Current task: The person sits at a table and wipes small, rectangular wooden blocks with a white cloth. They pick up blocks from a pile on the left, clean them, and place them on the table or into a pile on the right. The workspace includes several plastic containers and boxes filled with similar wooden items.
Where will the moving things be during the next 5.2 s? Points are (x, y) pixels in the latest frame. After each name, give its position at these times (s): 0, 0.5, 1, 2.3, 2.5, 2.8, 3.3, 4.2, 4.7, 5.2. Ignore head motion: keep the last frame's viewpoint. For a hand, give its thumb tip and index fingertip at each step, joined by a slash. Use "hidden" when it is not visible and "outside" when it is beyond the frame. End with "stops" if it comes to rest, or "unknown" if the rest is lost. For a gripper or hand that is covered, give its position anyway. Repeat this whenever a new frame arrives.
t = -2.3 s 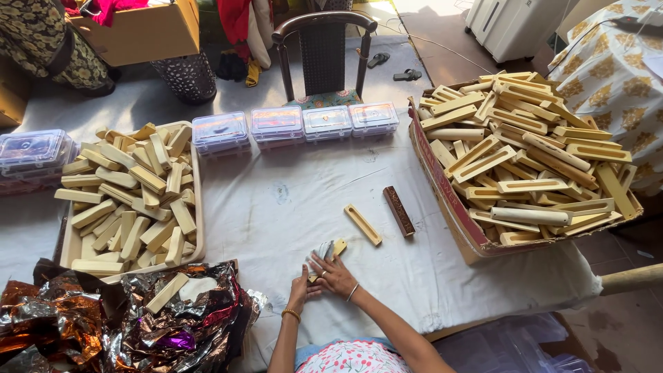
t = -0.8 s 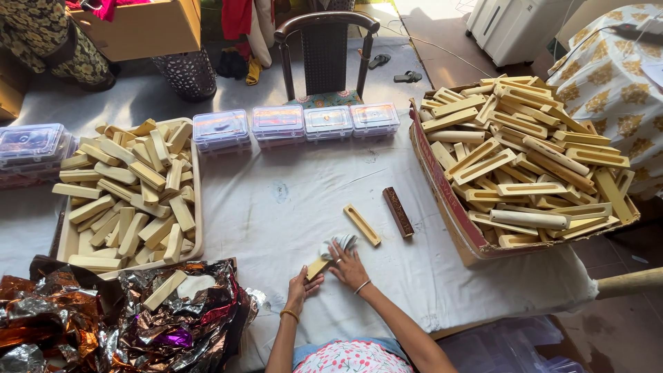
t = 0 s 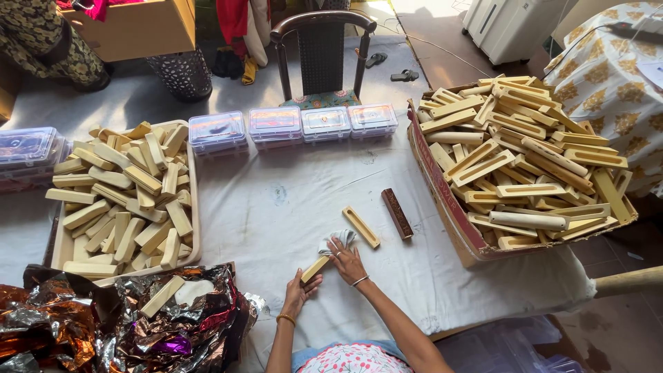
light wooden slotted block: (317, 266) (328, 262) (330, 270) (322, 267) (321, 263) (332, 270) (332, 267) (330, 258) (303, 274) (303, 276)
small white cloth: (338, 242) (315, 271) (350, 250) (305, 281) (318, 284) (334, 272) (336, 265) (333, 257) (322, 282) (327, 281)
left hand: (299, 267)/(313, 271) (305, 266)/(315, 272) (320, 271)/(324, 264) (314, 287)/(321, 295) (315, 285)/(325, 298) (321, 286)/(320, 298) (321, 281)/(321, 295) (318, 277)/(318, 285) (302, 264)/(292, 249) (300, 266)/(287, 257)
right hand: (330, 256)/(327, 240) (314, 274)/(315, 266) (348, 247)/(352, 245) (310, 274)/(302, 278) (312, 273)/(310, 282) (318, 261)/(319, 262) (320, 252)/(324, 256) (330, 237)/(328, 244) (305, 286)/(316, 287) (325, 259)/(308, 280)

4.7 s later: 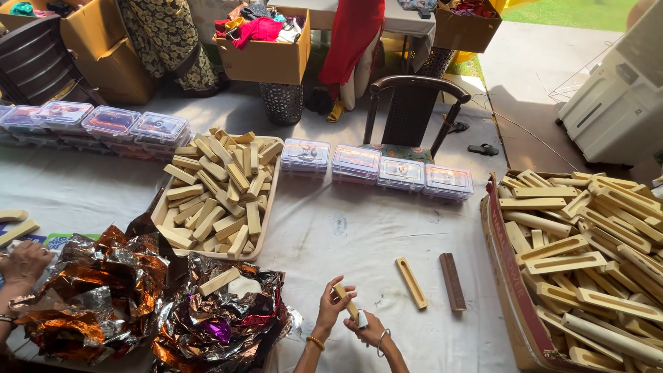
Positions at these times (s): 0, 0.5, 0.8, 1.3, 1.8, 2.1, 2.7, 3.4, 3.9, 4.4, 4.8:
light wooden slotted block: (348, 305) (349, 306) (362, 314) (320, 278) (307, 267) stops
light wooden slotted block: (411, 283) (411, 283) (411, 283) (408, 278) (397, 284) (373, 300) (361, 297) (355, 295) (351, 299) stops
small white cloth: (362, 319) (369, 319) (395, 314) (408, 295) (387, 304) (379, 322) (380, 297) (370, 290) stops
left hand: (350, 294)/(343, 276) (348, 295)/(338, 282) (361, 316)/(345, 304) (320, 291)/(315, 284) (302, 280)/(298, 271) (306, 287)/(298, 273) (344, 308)/(342, 292) stops
right hand: (344, 317)/(354, 322) (373, 297)/(350, 312) (389, 296)/(376, 314) (408, 287)/(414, 280) (399, 307)/(394, 295) (387, 320)/(379, 312) (380, 291)/(377, 284) (371, 305)/(365, 289) (348, 309)/(352, 295) (372, 307)/(366, 297) (356, 302)/(356, 294)

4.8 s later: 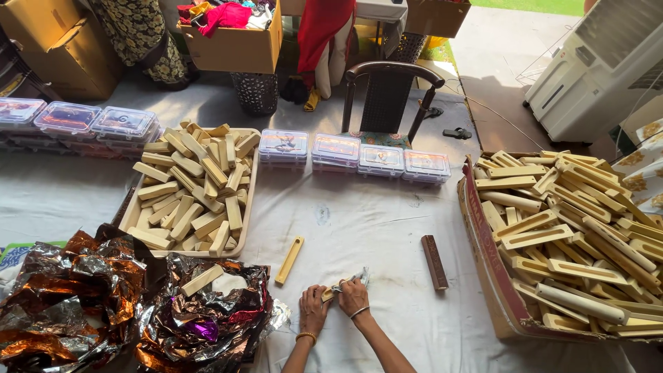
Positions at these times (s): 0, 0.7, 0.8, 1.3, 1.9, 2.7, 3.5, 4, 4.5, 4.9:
small white cloth: (353, 282) (346, 289) (357, 283) (349, 283) (331, 277) (329, 295) (347, 276) (323, 286) (325, 286) (342, 280)
left hand: (330, 300)/(325, 286) (329, 301)/(326, 286) (331, 301)/(325, 287) (337, 302)/(326, 286) (327, 275)/(326, 288) (327, 277)/(325, 274) (323, 301)/(316, 285) stops
right hand: (342, 291)/(341, 284) (352, 298)/(341, 290) (366, 295)/(354, 283) (350, 280)/(351, 272) (343, 275)/(344, 267) (330, 298)/(335, 287) (352, 285)/(345, 279) (330, 294)/(324, 287) (333, 297)/(330, 286) (354, 284)/(349, 278)

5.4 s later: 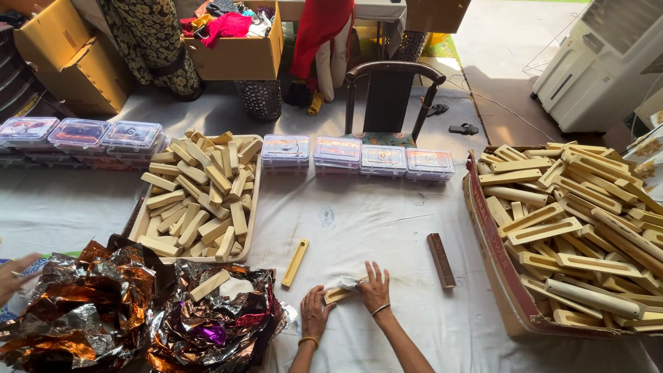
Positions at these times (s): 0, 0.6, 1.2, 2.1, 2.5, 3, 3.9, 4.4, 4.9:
light wooden slotted block: (345, 291) (344, 291) (344, 291) (351, 289) (351, 291) (350, 289) (360, 288) (349, 287) (347, 291)
small white cloth: (351, 283) (341, 285) (336, 291) (333, 294) (353, 289) (359, 285) (342, 297) (363, 279) (336, 294)
right hand: (355, 288)/(356, 286) (350, 289)/(351, 288) (347, 293)/(344, 289) (344, 300)/(329, 286) (363, 305)/(346, 279) (367, 299)/(354, 275) (338, 314)/(337, 290) (343, 300)/(358, 272) (328, 338)/(338, 311)

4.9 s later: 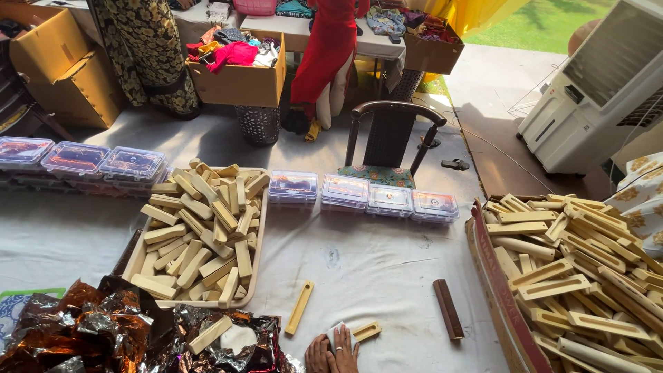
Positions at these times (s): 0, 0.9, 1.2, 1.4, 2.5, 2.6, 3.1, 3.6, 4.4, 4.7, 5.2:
small white cloth: (340, 335) (342, 332) (375, 319) (346, 332) (363, 331) (366, 328) (353, 337) (348, 340) (373, 322) (349, 334) (358, 328)
left hand: (332, 339)/(329, 330) (336, 350)/(329, 335) (341, 344)/(335, 332) (341, 336)/(341, 332) (338, 337)/(342, 333) (337, 337)/(341, 333) (337, 338)/(342, 335) (337, 335)/(342, 334) (336, 334)/(341, 332) stops
right hand: outside/(342, 354) (343, 349)/(337, 325) (368, 331)/(370, 310) (350, 345)/(346, 322) (361, 343)/(355, 332) (366, 339)/(361, 327) (356, 345)/(351, 334) (351, 344)/(351, 337) (382, 330)/(375, 322) (348, 346)/(345, 336) (350, 341)/(349, 329)

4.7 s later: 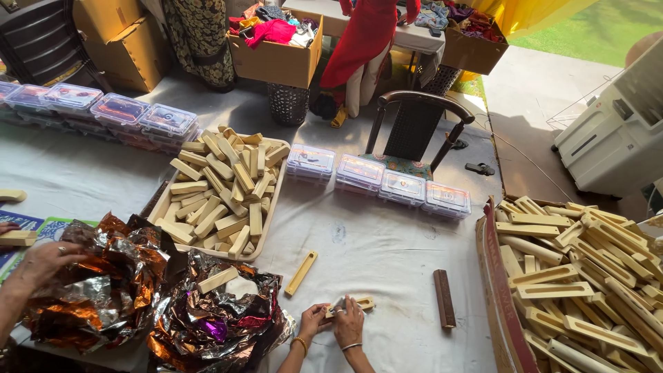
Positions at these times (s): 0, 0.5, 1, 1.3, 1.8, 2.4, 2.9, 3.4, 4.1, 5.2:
small white cloth: (340, 306) (350, 302) (355, 302) (349, 302) (342, 307) (354, 304) (361, 305) (356, 307) stops
right hand: (337, 316)/(336, 307) (340, 313)/(341, 301) (352, 315)/(347, 303) (358, 315)/(349, 302) (344, 313)/(340, 305) (342, 318)/(341, 304) (358, 307)/(358, 292) (358, 310)/(356, 305) (353, 312)/(349, 308) (352, 312)/(351, 309)

